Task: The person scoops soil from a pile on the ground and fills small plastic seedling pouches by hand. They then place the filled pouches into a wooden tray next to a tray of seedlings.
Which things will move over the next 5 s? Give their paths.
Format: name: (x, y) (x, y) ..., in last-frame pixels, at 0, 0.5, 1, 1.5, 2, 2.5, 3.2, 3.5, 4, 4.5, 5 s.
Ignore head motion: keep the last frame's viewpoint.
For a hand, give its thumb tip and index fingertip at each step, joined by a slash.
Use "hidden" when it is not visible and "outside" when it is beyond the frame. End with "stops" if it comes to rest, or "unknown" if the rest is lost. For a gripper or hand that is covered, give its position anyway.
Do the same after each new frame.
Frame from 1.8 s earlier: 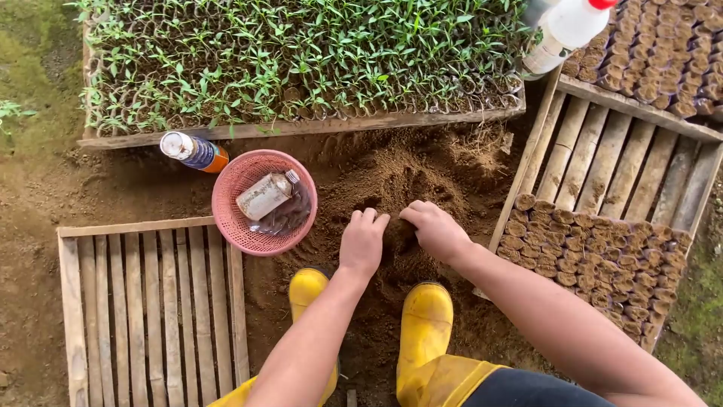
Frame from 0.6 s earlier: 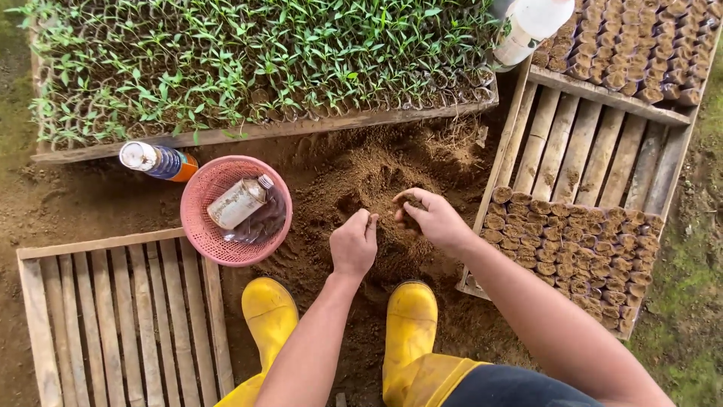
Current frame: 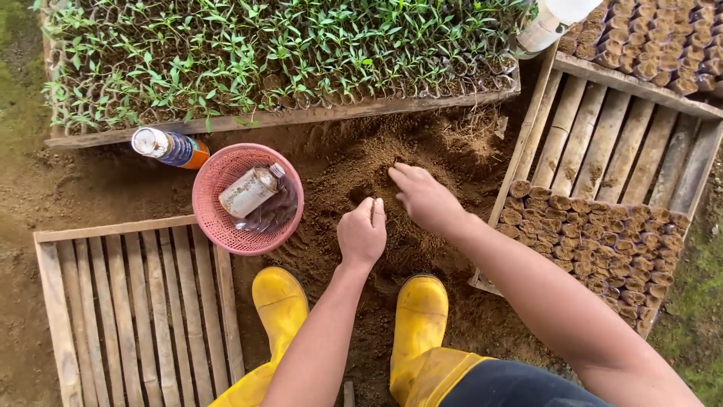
left hand: (375, 199)/(380, 219) (388, 207)/(386, 214) (393, 203)/(394, 218) (384, 200)/(380, 208) (340, 170)/(337, 147) (354, 169)/(359, 169) (389, 192)/(372, 174) (399, 224)/(385, 200) (374, 204)/(382, 199) (366, 201)/(372, 201) (378, 204)/(378, 201)
right hand: (401, 195)/(388, 175) (417, 201)/(411, 202) (422, 191)/(417, 193) (423, 209)/(399, 199) (398, 204)/(393, 204) (405, 198)/(399, 195) (404, 227)/(394, 212) (422, 201)/(414, 193) (415, 214)/(401, 214) (436, 189)/(428, 190) (436, 191)/(425, 192)

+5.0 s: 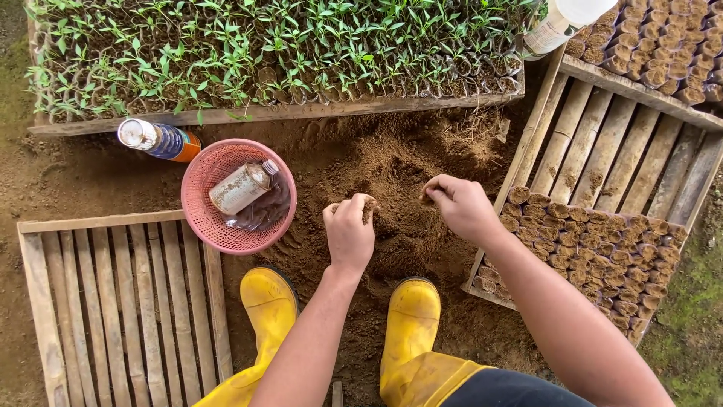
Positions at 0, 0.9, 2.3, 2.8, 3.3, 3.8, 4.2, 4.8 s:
left hand: (373, 206)/(373, 203) (360, 198)/(365, 195) (346, 211)/(350, 216) (336, 186)/(341, 189) (370, 196)/(372, 200) (414, 178)/(407, 181) (417, 209)/(406, 189) (378, 227)/(378, 222)
right hand: (432, 197)/(422, 197) (382, 213)/(379, 208) (392, 205)/(390, 203) (401, 184)/(396, 181) (402, 208)/(401, 204) (415, 177)/(413, 170) (468, 148)/(461, 130) (413, 193)/(406, 194)

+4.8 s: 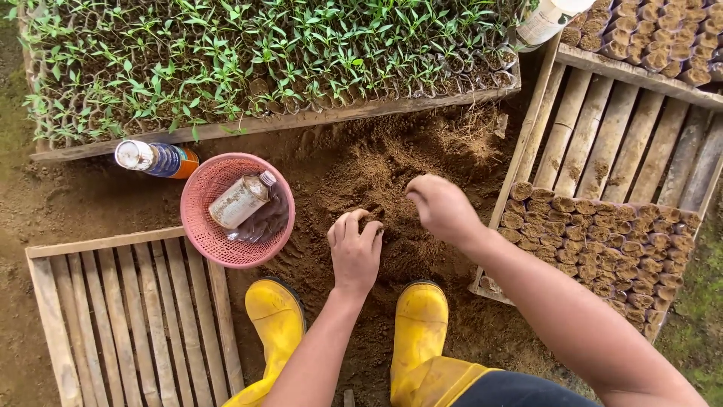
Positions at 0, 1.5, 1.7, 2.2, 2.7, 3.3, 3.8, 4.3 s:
left hand: (379, 232)/(378, 227) (369, 236)/(352, 211) (377, 208)/(349, 196) (378, 261)/(366, 224) (341, 215)/(336, 181) (375, 192)/(365, 179) (343, 187)/(340, 165) (377, 193)/(373, 178)
right hand: (412, 195)/(405, 197) (380, 244)/(393, 199) (392, 243)/(385, 194) (410, 257)/(388, 222) (426, 206)/(423, 174) (388, 198)/(403, 178) (411, 174)/(400, 154) (388, 209)/(378, 188)

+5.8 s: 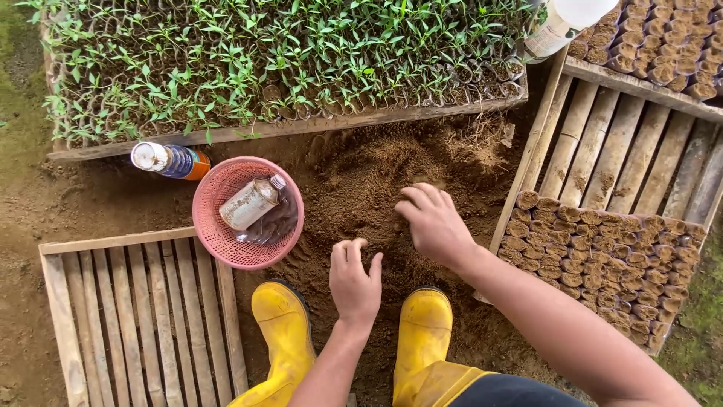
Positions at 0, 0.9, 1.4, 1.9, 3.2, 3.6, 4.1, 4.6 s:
small translucent plastic seedling pouch: hidden hidden hidden hidden hidden (342, 230) (387, 229) (389, 227)
left hand: (377, 254)/(364, 243) (386, 252)/(392, 233) (364, 219)/(367, 217) (271, 235)/(273, 225) (280, 206)/(274, 207) (328, 235)/(327, 240) (373, 239)/(370, 235) (383, 236)/(380, 215)
right hand: (415, 218)/(396, 211) (427, 230)/(415, 209) (390, 242)/(383, 227) (367, 240)/(364, 241) (362, 232)/(352, 224) (375, 226)/(360, 212) (378, 246)/(378, 216) (391, 243)/(392, 238)

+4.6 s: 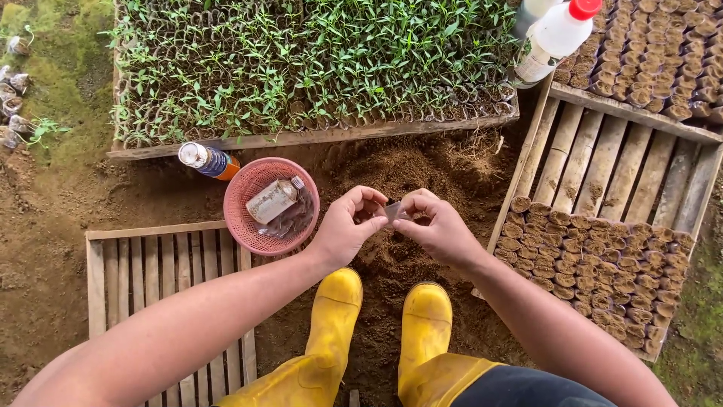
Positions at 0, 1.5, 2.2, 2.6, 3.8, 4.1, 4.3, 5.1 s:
left hand: (389, 219)/(387, 201) (382, 207)/(391, 191) (379, 209)/(386, 199) (381, 211)/(387, 196) (383, 211)/(389, 195) (379, 210)/(386, 194) (380, 209)/(388, 193) (385, 211)/(387, 196)
right hand: (396, 226)/(396, 222) (389, 219)/(391, 220) (387, 217)/(386, 216) (387, 222)/(384, 219) (387, 214)/(384, 214) stops

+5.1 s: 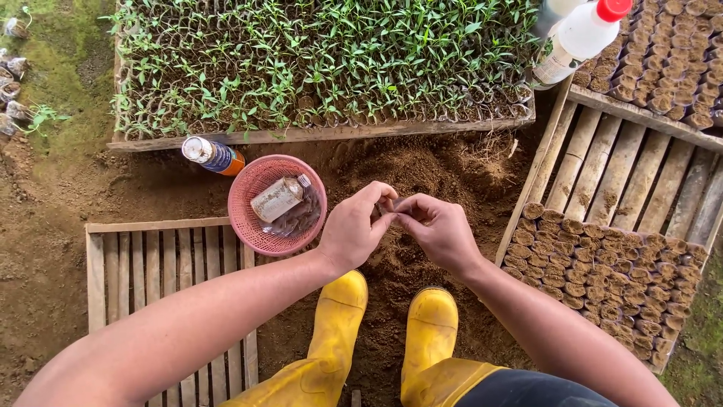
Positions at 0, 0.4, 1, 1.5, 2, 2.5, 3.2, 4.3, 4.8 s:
small translucent plastic seedling pouch: (394, 206) (395, 207) (387, 222) (394, 208) (396, 209) (398, 206) (400, 213) (404, 215) (407, 210)
left hand: (394, 215)/(397, 199) (390, 205)/(391, 207) (385, 224)/(384, 225) (383, 221)/(392, 213) (378, 228)/(395, 223) (380, 224)/(393, 220) (380, 227)/(395, 222) (382, 226)/(398, 220) (388, 234)/(404, 222)
right hand: (395, 217)/(392, 212) (391, 218)/(387, 210) (407, 229)/(407, 211) (416, 224)/(408, 218) (417, 208)/(401, 195) (414, 215)/(400, 200) (414, 220)/(403, 209) (418, 224)/(408, 214) (412, 217)/(409, 197)

